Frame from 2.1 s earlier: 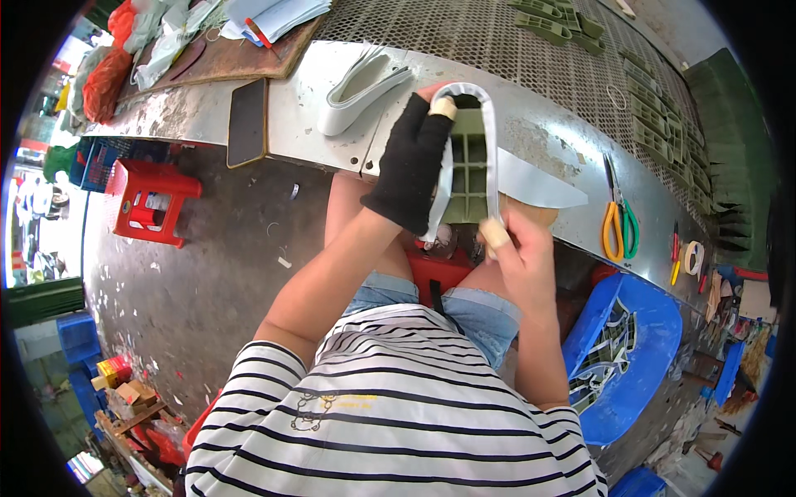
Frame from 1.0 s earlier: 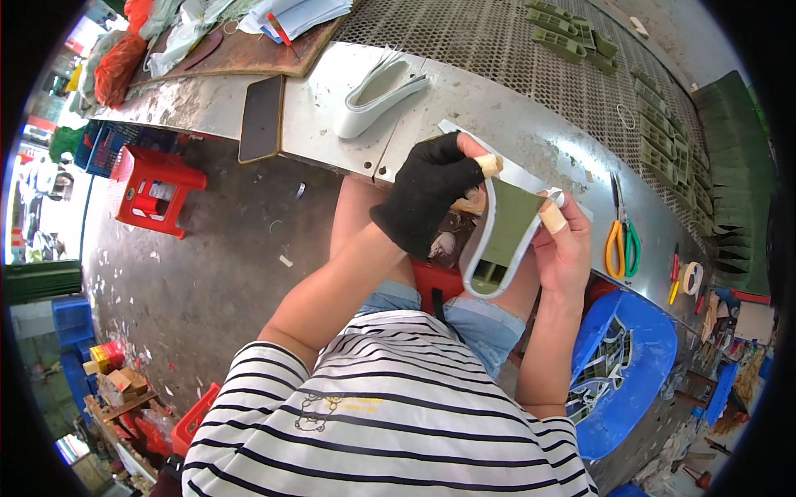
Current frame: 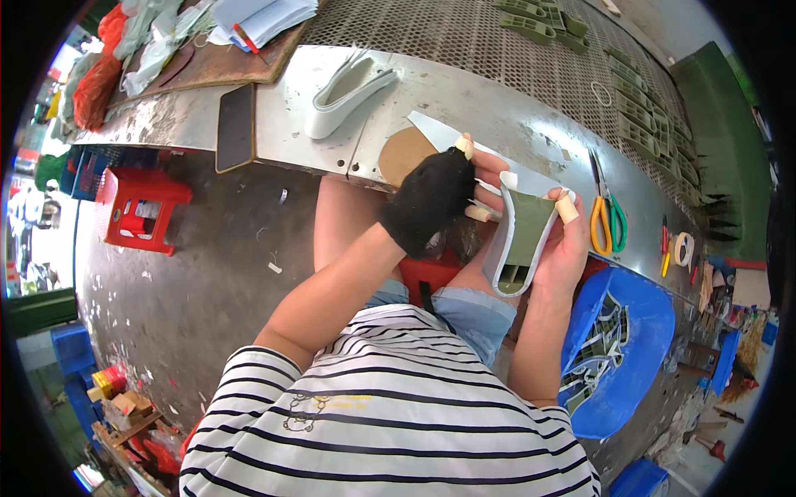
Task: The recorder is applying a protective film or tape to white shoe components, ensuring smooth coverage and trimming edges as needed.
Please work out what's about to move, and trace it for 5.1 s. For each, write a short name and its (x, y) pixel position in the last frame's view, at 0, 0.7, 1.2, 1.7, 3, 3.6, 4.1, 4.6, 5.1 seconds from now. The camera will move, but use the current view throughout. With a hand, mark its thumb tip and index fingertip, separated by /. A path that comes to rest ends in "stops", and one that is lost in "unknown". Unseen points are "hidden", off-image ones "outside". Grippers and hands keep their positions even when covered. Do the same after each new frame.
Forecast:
white curved heel-cover strip: (500, 163) (500, 163) (517, 187) (507, 182) (560, 197) (458, 240) (471, 213) (509, 207) (537, 201)
clear backing film strip: hidden hidden hidden hidden (267, 252) (301, 212) stops
left hand: (484, 150)/(502, 168) (425, 187)/(436, 188) (476, 213)/(476, 188) (486, 200)/(495, 144) (233, 242)/(230, 230) (449, 216)/(454, 200) (422, 204)/(431, 191) (384, 161)/(389, 158) (444, 266)/(454, 265)
right hand: (566, 203)/(557, 200) (525, 223)/(533, 198) (539, 168)/(533, 158) (534, 184)/(520, 172) (592, 188)/(589, 176) (478, 229)/(473, 222) (492, 218)/(488, 213) (533, 199)/(531, 190) (586, 178)/(583, 158)

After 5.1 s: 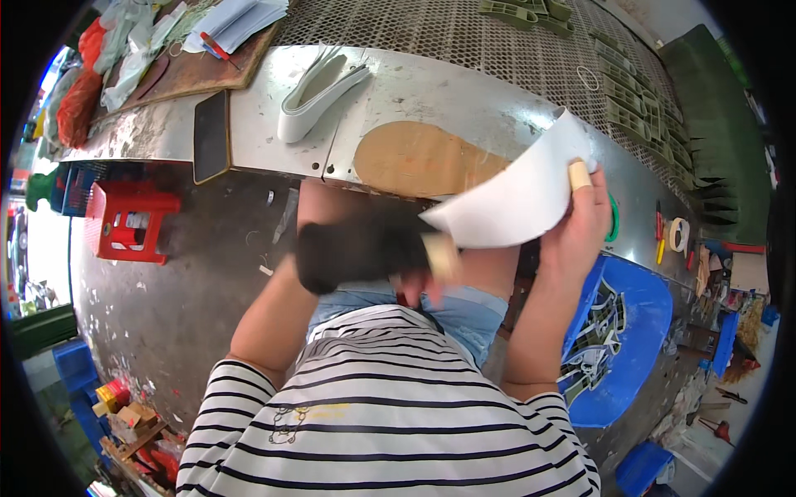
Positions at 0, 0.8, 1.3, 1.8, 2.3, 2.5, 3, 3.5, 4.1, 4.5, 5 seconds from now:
white curved heel-cover strip: (522, 199) (478, 166) (466, 207) (474, 212) (489, 211) (480, 188) (442, 148) (413, 101) (411, 84) (415, 127) (415, 155)
green plastic wedge heel: (507, 12) (507, 12) (507, 12) (507, 12) (507, 12) (507, 12) (507, 12) (507, 12) (442, 122) (528, 204) (501, 270)
left hand: (426, 269)/(438, 267) (463, 197)/(476, 172) (441, 193)/(459, 196) (438, 213)/(451, 210) (454, 225)/(470, 234) (470, 240)/(478, 232) (470, 185)/(473, 186) (402, 109)/(410, 108) (402, 96)/(419, 94) (398, 126)/(429, 128) (412, 158)/(431, 146)
right hand: (577, 171)/(574, 149) (497, 177)/(495, 162) (488, 198)/(484, 191) (494, 207)/(490, 199) (506, 204)/(504, 195) (500, 183)/(497, 172) (466, 153)/(462, 142) (529, 32)/(539, 13) (436, 181)/(478, 117) (494, 250)/(528, 181) (494, 246)/(513, 217)

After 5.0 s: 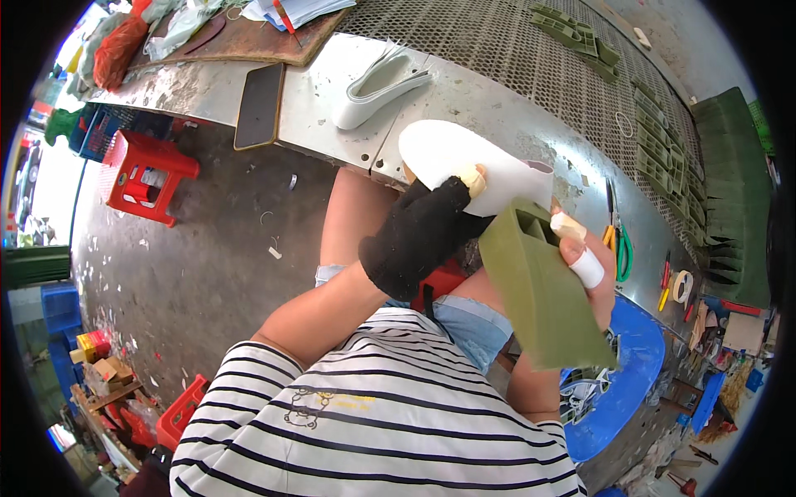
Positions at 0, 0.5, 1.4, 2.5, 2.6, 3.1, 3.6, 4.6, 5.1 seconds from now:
white curved heel-cover strip: (473, 166) (482, 162) (479, 165) (478, 155) (506, 144) (537, 198) (522, 148) (523, 122) (514, 129)
green plastic wedge heel: (541, 283) (518, 299) (536, 284) (529, 193) (545, 187) (490, 156) (485, 176) (532, 190) (503, 159)
left hand: (473, 169)/(485, 162) (471, 164)/(489, 158) (489, 169)/(521, 173) (520, 235)/(525, 148) (515, 234)/(521, 140) (487, 162)/(498, 131) (474, 157)/(457, 98) (511, 191)/(472, 101) (490, 167)/(456, 107)
right hand: (537, 261)/(558, 238) (490, 319)/(505, 267) (538, 245)/(564, 230) (535, 217)/(560, 181) (536, 210)/(560, 173) (524, 219)/(562, 168) (579, 200)/(572, 179) (588, 242)/(563, 194) (599, 256)/(554, 172)

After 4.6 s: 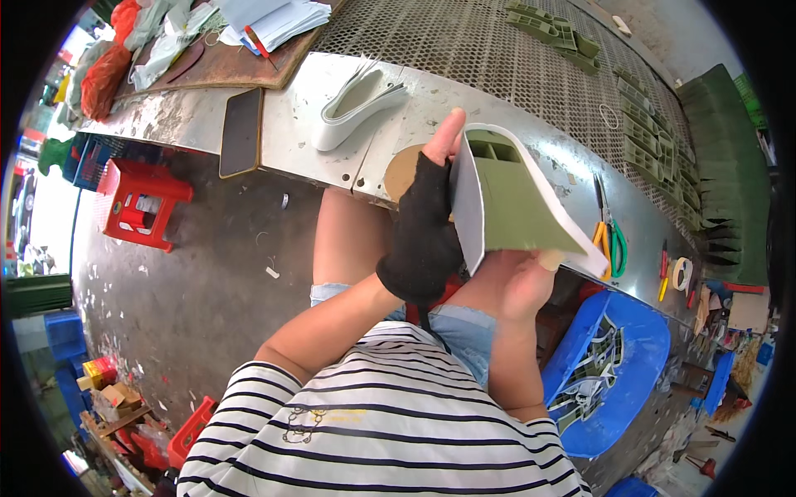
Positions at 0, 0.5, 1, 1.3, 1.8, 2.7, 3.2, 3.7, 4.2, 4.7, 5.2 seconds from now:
white curved heel-cover strip: (498, 132) (487, 140) (468, 172) (453, 211) (465, 228) (440, 227) (444, 215) (440, 215) (443, 200) (433, 157) (455, 168)
green plastic wedge heel: (510, 201) (478, 172) (464, 184) (476, 147) (475, 177) (480, 181) (480, 168) (463, 152) (458, 145) (452, 134) (481, 157)
left hand: (488, 204)/(442, 116) (466, 181)/(430, 121) (479, 191)/(488, 163) (445, 151)/(486, 168) (460, 191)/(496, 209) (433, 170)/(483, 203) (429, 160)/(476, 180) (431, 162)/(472, 167) (408, 153)/(457, 151) (418, 173)/(435, 165) (432, 180)/(456, 175)
right hand: (574, 247)/(546, 200) (581, 265)/(533, 179) (502, 200)/(512, 159) (525, 193)/(544, 155) (543, 152)/(525, 146) (508, 178)/(502, 159) (486, 190)/(479, 165) (475, 202)/(486, 154) (466, 196)/(479, 155) (454, 192)/(462, 152) (480, 189)/(487, 152)

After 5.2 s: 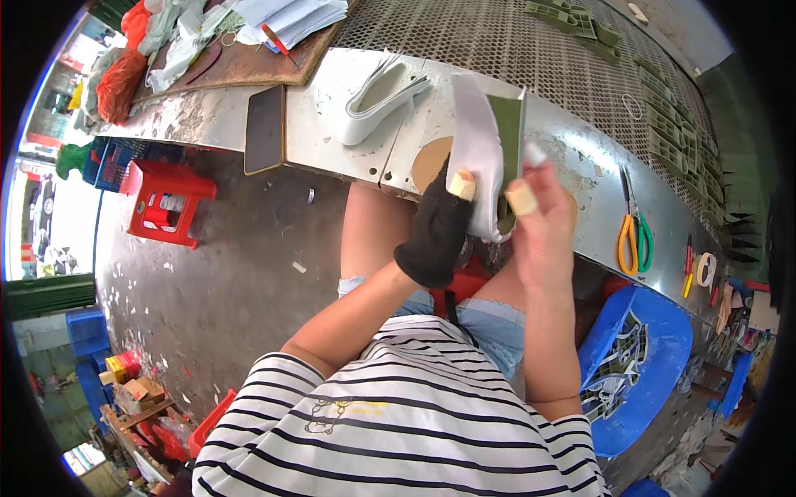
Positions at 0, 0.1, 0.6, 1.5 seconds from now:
white curved heel-cover strip: (479, 159) (486, 165) (496, 201) (478, 152)
green plastic wedge heel: (505, 147) (516, 157) (523, 209) (509, 157)
left hand: (457, 171)/(481, 166) (465, 181)/(481, 173) (473, 207)/(487, 196) (452, 160)/(477, 180)
right hand: (506, 180)/(510, 142) (511, 181)/(547, 128) (513, 172)/(531, 137) (477, 189)/(538, 122)

